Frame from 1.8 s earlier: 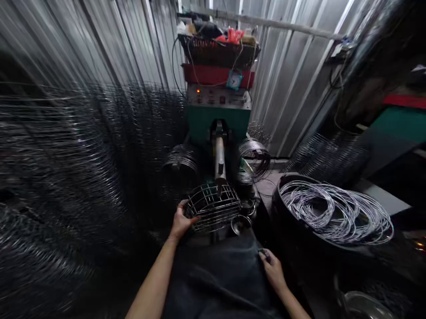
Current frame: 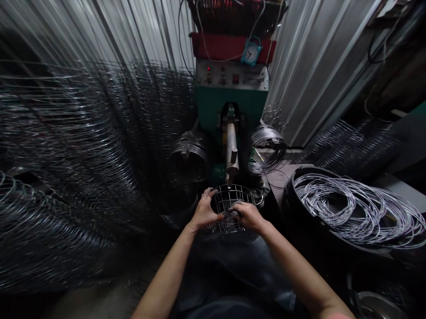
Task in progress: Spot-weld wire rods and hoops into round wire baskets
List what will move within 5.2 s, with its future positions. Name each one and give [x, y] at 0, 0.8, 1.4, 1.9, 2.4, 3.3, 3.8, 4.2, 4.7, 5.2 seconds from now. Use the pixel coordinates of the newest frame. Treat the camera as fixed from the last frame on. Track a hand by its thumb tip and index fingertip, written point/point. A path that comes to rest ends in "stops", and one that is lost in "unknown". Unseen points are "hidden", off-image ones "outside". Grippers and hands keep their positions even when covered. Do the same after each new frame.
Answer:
round wire basket: [230, 209] [228, 202] [227, 186] [222, 192] [225, 212] [231, 213] [230, 210] [228, 208] [225, 204] [225, 196]
left hand: [222, 214]/[217, 191] [225, 200]/[219, 182] [223, 191]/[215, 176] [215, 205]/[198, 184] [219, 221]/[207, 197] [226, 221]/[225, 195] [225, 217]/[223, 192] [224, 211]/[223, 188] [227, 203]/[223, 183] [226, 193]/[221, 175]
right hand: [235, 215]/[228, 212] [233, 201]/[230, 196] [255, 217]/[256, 215] [266, 223]/[265, 222] [255, 240]/[250, 237] [232, 216]/[228, 217] [234, 220]/[226, 214] [235, 214]/[226, 210] [234, 204]/[229, 200] [243, 216]/[242, 216]

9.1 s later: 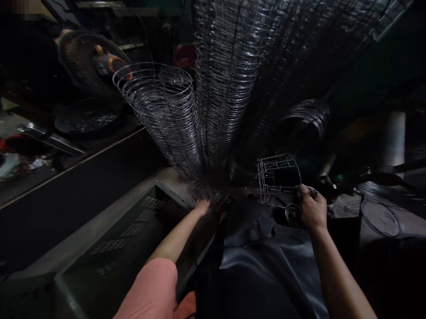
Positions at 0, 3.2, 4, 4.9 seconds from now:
round wire grid basket frame: hidden [339, 256] hidden [289, 251]

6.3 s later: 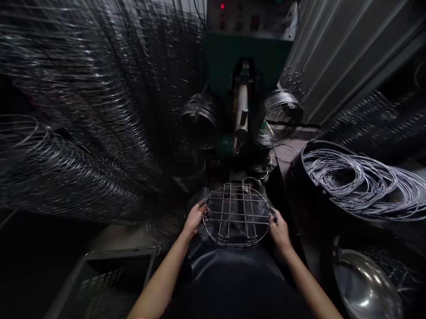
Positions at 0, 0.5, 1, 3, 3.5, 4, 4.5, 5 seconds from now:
wire hoop with cross rods: hidden hidden hidden hidden hidden [200, 136] [185, 136] [168, 164]
thin wire ring: hidden hidden hidden [279, 142] [284, 148] [300, 137] [282, 147] [271, 165]
left hand: [209, 205]/[209, 200] [209, 207]/[209, 199] [201, 225]/[206, 205] [213, 156]/[210, 146] [214, 154]/[212, 148] [209, 159]/[211, 158] [198, 150]/[197, 142] [154, 148]/[150, 141]
right hand: [270, 214]/[267, 208] [269, 214]/[266, 205] [267, 225]/[264, 211] [285, 142]/[284, 147] [295, 156]/[294, 156] [319, 147]/[319, 139] [284, 168]/[274, 160] [279, 184]/[272, 178]

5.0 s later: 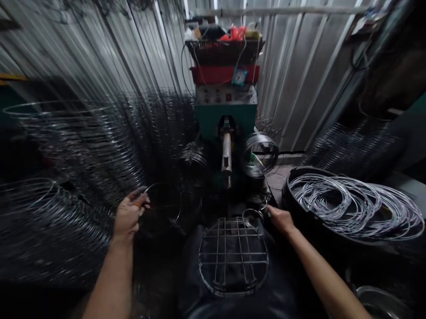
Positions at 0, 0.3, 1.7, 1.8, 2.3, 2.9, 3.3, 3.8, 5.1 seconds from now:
wire hoop with cross rods: [162, 207] [164, 242] hidden hidden hidden hidden [156, 239] [215, 235] [231, 250]
thin wire ring: [261, 195] [279, 197] [232, 252] [231, 251] [230, 253] [230, 253] hidden hidden hidden
left hand: [149, 195]/[147, 189] [169, 227]/[167, 220] [204, 241]/[204, 234] [203, 241]/[204, 233] [202, 245]/[203, 236] [204, 279]/[200, 240] [154, 227]/[148, 217] [175, 219]/[179, 213] [202, 239]/[203, 232]
right hand: [272, 214]/[265, 208] [298, 206]/[289, 195] [262, 238]/[260, 233] [262, 238]/[260, 233] [263, 244]/[260, 237] [260, 274]/[262, 240] [274, 247]/[274, 236] [257, 223]/[254, 213] [262, 239]/[259, 230]

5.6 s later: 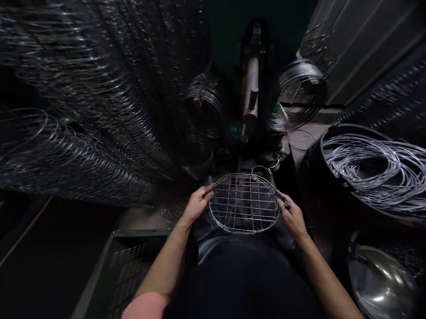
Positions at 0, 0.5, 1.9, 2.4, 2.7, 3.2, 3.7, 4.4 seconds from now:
round wire grid basket frame: [244, 203] [243, 204] [243, 204] [242, 204] [245, 205] [244, 200] [242, 175] [242, 167]
left hand: [214, 192]/[216, 184] [221, 214]/[213, 184] [223, 219]/[211, 183] [255, 178]/[253, 165] [262, 188]/[261, 187] [243, 205]/[253, 167] [243, 184]/[247, 155] [240, 175]/[241, 148]
right hand: [277, 199]/[274, 191] [276, 201]/[274, 191] [293, 189]/[289, 182] [288, 185]/[288, 184] [295, 190]/[293, 189] [285, 202]/[284, 199] [255, 183]/[250, 183] [248, 173]/[245, 171]

